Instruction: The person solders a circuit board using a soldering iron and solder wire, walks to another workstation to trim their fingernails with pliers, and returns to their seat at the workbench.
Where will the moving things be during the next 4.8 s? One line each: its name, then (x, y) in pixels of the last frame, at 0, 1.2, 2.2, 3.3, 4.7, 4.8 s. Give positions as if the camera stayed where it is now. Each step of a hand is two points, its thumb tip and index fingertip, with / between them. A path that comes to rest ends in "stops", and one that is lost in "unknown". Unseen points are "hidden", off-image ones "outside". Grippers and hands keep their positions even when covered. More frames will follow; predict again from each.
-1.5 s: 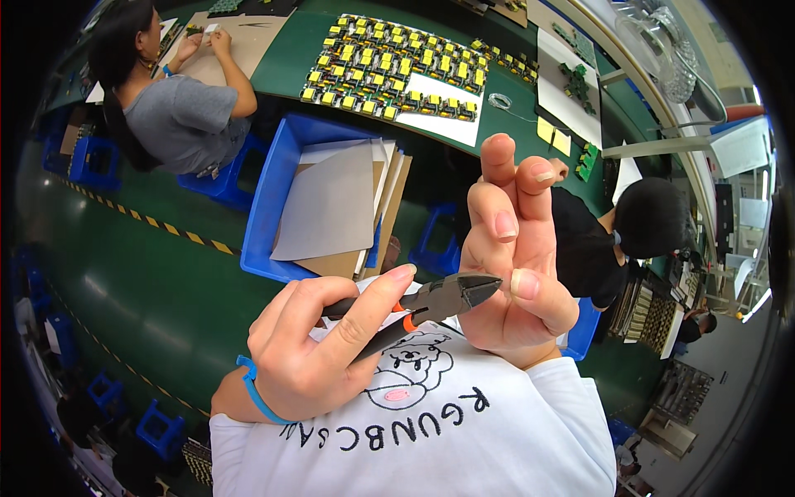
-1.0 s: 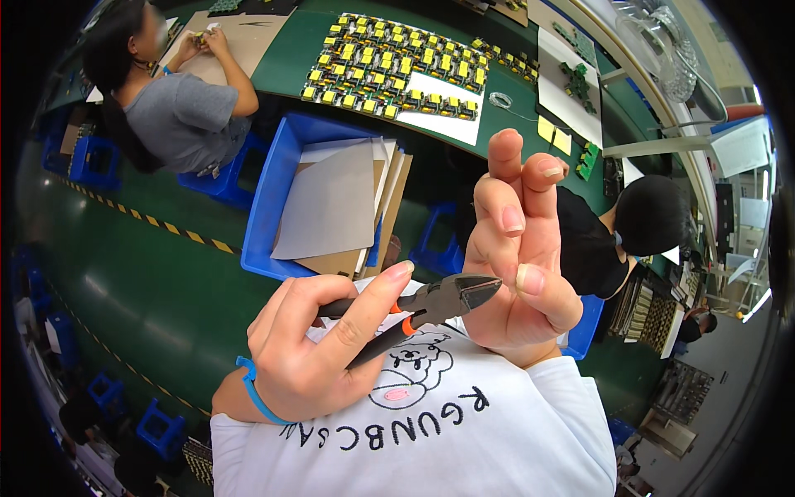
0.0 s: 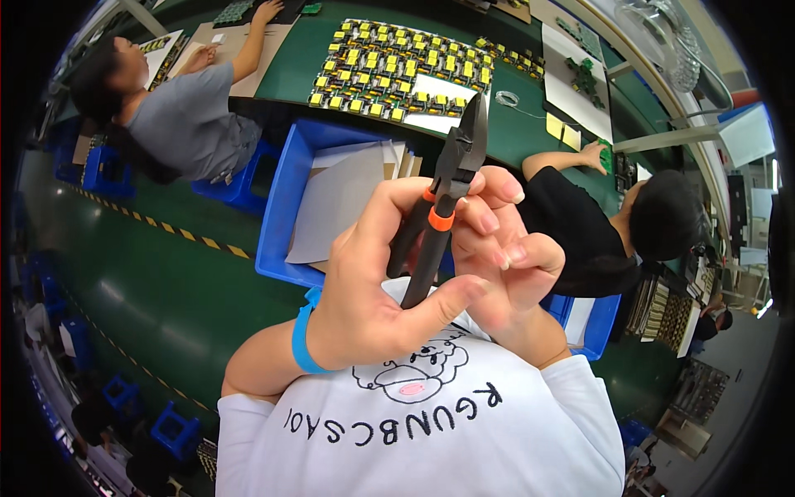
black cutting pliers with orange collars: (442, 201) (396, 199) (272, 214) (523, 116) hidden hidden
left hand: (471, 286)/(446, 202) (457, 283)/(430, 223) (326, 256)/(308, 221) (387, 218)/(385, 210) (329, 275)/(313, 265) (286, 314)/(276, 308)
right hand: (531, 262)/(517, 201) (496, 296)/(479, 209) (438, 288)/(435, 287) (530, 127)/(522, 125) (317, 246)/(298, 222) (275, 302)/(256, 278)

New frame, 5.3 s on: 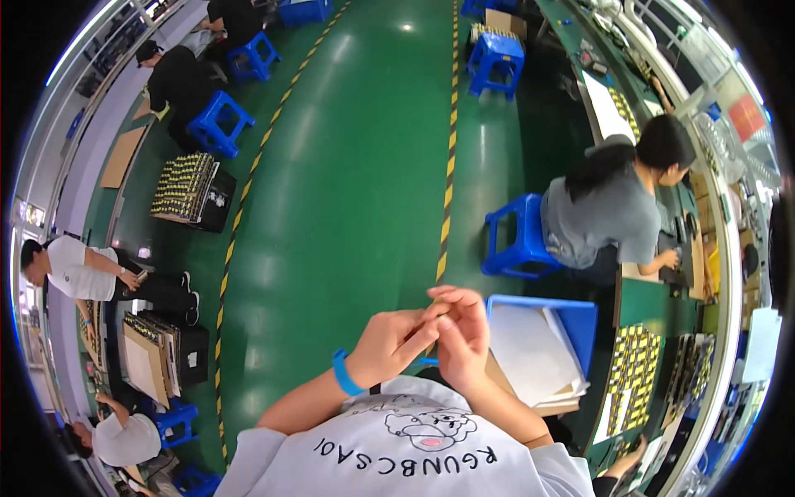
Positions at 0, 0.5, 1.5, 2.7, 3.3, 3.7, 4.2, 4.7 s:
blue coiled grounding cord: hidden hidden (377, 9) outside outside outside outside outside
left hand: (437, 325)/(434, 332) (462, 193)/(446, 200) outside outside outside outside outside outside
right hand: (446, 318)/(451, 294) (469, 175)/(463, 161) (411, 50)/(401, 45) (463, 1)/(463, 1) outside outside outside outside

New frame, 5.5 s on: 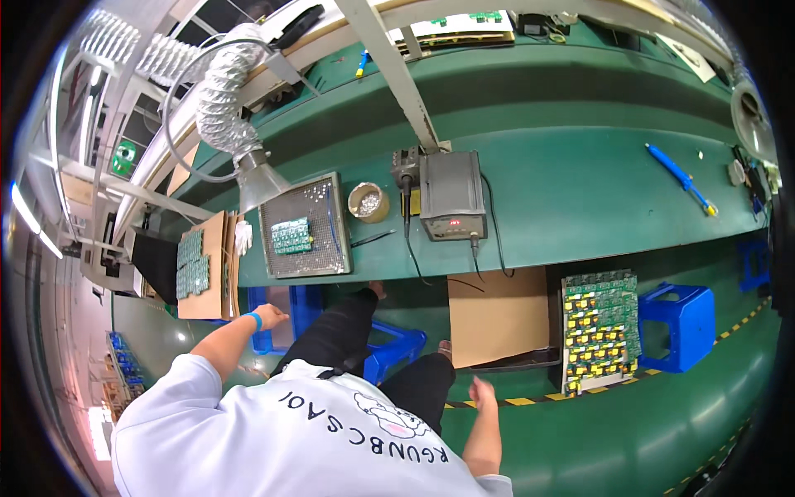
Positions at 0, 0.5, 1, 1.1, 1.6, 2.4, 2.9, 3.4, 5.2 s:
left hand: (286, 318)/(281, 321) (291, 314)/(292, 311) (269, 313)/(271, 303) (291, 306)/(292, 296) (314, 282)/(315, 272) (289, 272)/(296, 263) (288, 269)/(296, 259) (272, 276)/(279, 266) (275, 271)/(281, 261)
right hand: (472, 378)/(470, 382) (374, 385)/(375, 384) (407, 334)/(407, 327) (423, 331)/(424, 322) (334, 280)/(340, 269) (332, 274)/(335, 265) (332, 275)/(330, 269) (331, 272)/(326, 267) unknown

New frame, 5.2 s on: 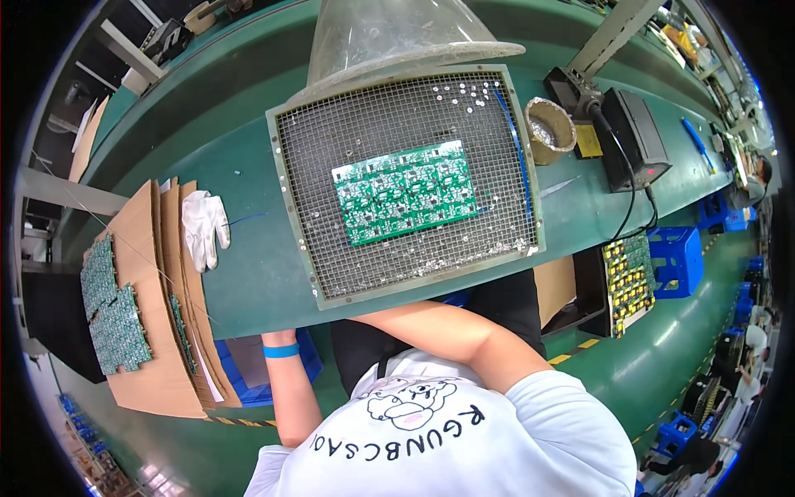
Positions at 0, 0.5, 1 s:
left hand: (265, 283)/(269, 263) (261, 284)/(267, 265) (281, 295)/(280, 281)

